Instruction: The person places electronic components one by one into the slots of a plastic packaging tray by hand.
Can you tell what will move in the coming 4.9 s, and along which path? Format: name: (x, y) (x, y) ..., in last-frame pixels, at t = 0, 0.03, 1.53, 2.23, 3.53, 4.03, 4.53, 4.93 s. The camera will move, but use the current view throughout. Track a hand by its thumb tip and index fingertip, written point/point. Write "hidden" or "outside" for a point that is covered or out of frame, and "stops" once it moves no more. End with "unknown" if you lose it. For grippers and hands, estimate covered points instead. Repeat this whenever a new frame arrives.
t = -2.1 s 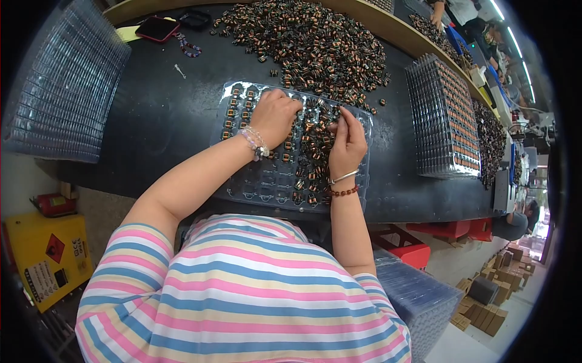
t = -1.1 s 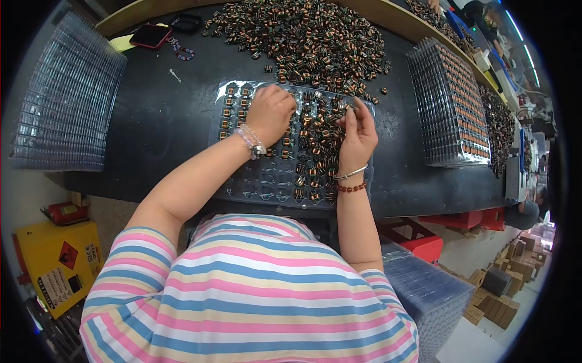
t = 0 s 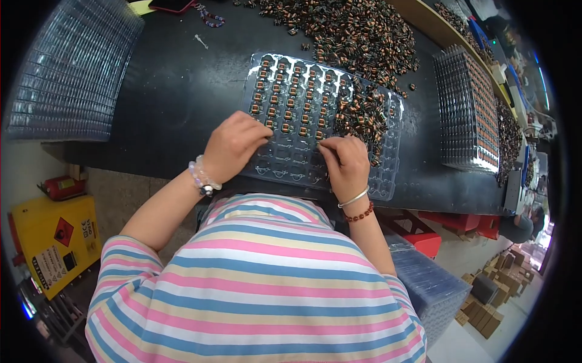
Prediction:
left hand: (260, 138)/(264, 130) (264, 141)/(268, 133) (284, 141)/(290, 134) (336, 133)/(333, 124) (251, 136)/(253, 129) (266, 138)/(266, 129) (246, 137)/(247, 131) (276, 117)/(278, 110)
right hand: (321, 146)/(324, 144) (323, 147)/(325, 145) (338, 131)/(338, 123) (354, 138)/(356, 128) (331, 148)/(331, 138) (333, 145)/(332, 137) (333, 148)/(332, 140) (353, 144)/(356, 129)

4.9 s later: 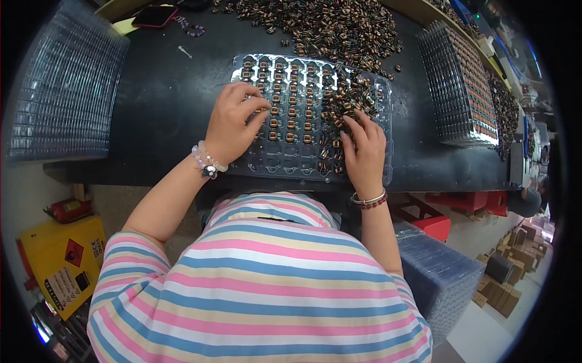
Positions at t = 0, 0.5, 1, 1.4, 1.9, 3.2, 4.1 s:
left hand: (264, 114)/(265, 106) (316, 96)/(325, 88) (290, 149)/(288, 145) (326, 117)/(326, 110) (294, 135)/(296, 125) (271, 159)/(273, 154) (284, 152)/(271, 146)
right hand: (345, 131)/(346, 116) (341, 111)/(341, 100) (341, 121)/(340, 112) (353, 117)/(352, 106) (337, 130)/(336, 117) (346, 119)/(343, 107) (337, 125)/(335, 111)

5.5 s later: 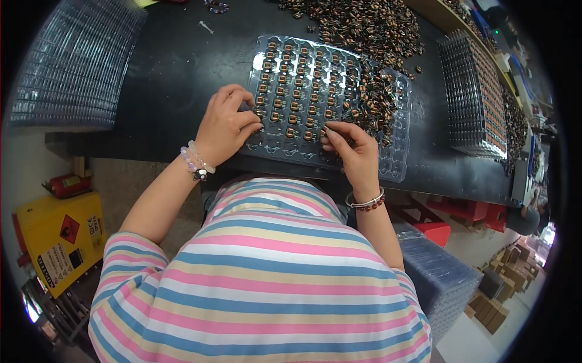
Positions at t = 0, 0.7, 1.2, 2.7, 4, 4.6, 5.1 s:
left hand: (258, 122)/(256, 117) (305, 68)/(311, 60) (251, 143)/(254, 137) (353, 108)/(353, 97) (326, 121)/(327, 116) (313, 104)/(316, 97) (302, 131)/(299, 122)
right hand: (330, 131)/(327, 119) (296, 134)/(295, 127) (296, 140)/(294, 133) (381, 137)/(374, 127) (344, 140)/(346, 130) (316, 141)/(321, 138) (351, 127)/(353, 120)

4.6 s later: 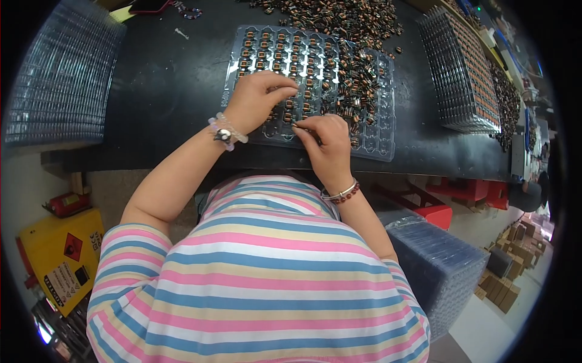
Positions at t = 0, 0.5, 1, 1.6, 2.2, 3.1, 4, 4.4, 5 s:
clear plastic packaging tray: (311, 89) (311, 89) (311, 89) (311, 89) (306, 89) (266, 106) stops
handful of copper coil components: (357, 83) (357, 83) (357, 83) (357, 83) (357, 83) (357, 83) (309, 99) (311, 90) (313, 75)
left hand: (292, 95)/(294, 88) (285, 123)/(280, 115) (316, 91)/(319, 83) (252, 127)/(253, 121) (267, 41)/(262, 26) (288, 57)/(292, 53) (300, 125)/(314, 85) (303, 98)/(311, 86) (308, 87)/(317, 65)
right hand: (299, 131)/(303, 128) (333, 113)/(335, 106) (341, 110)/(343, 99) (334, 115)/(337, 102) (396, 117)/(397, 114) (348, 71)/(350, 68) (312, 123)/(313, 95) (323, 102)/(321, 93) (323, 97)/(323, 71)

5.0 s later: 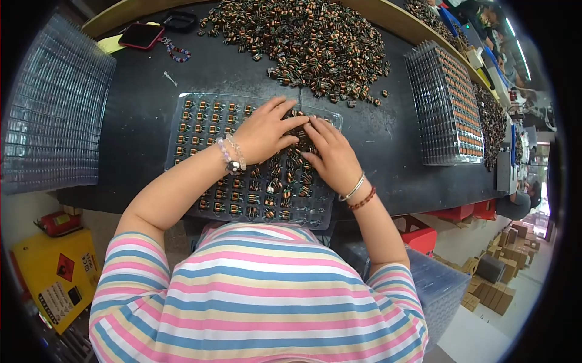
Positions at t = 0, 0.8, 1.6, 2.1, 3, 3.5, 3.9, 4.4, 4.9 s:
handful of copper coil components: (298, 130) (301, 80) hidden hidden hidden hidden hidden hidden hidden
left hand: (293, 141)/(302, 118) (276, 90)/(281, 76) (278, 128)/(280, 119) (278, 121)/(279, 112) (255, 72)/(257, 65) (265, 112)/(263, 105) (265, 117)/(270, 108) (263, 121)/(265, 117) (264, 128)/(268, 121)
right hand: (308, 151)/(308, 126) (325, 101)/(318, 90) (298, 136)/(297, 125) (300, 123)/(297, 111) (300, 118)/(301, 113) (301, 118)/(303, 114) (297, 129)/(297, 124) (298, 130)/(299, 124) (299, 124)/(301, 121)

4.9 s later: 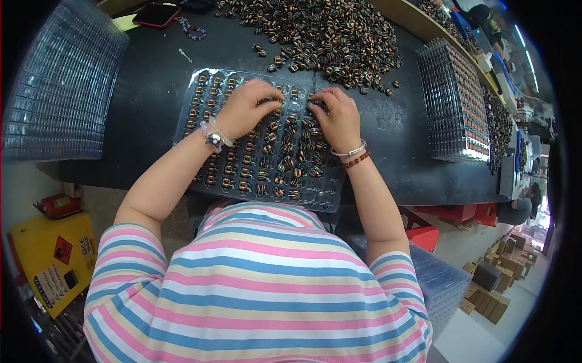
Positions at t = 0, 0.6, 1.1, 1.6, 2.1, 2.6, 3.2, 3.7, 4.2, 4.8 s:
small copper coil component: hidden hidden hidden hidden hidden hidden hidden hidden (305, 111) (282, 98)
left hand: (278, 107)/(282, 100) (293, 109)/(293, 106) (302, 109)/(297, 104) (294, 107)/(298, 105) (274, 102)/(274, 96) (274, 105)/(280, 98) (280, 105)/(283, 103) (290, 134)/(294, 126) (301, 117)/(306, 110) (286, 86)/(294, 87)
right hand: (313, 106)/(315, 103) (311, 133)/(310, 122) (318, 134)/(317, 125) (326, 127)/(325, 119) (339, 130)/(338, 124) (343, 129)/(345, 124) (328, 115)/(326, 108) (328, 116)/(326, 110) (332, 110)/(340, 112) (329, 120)/(329, 110)

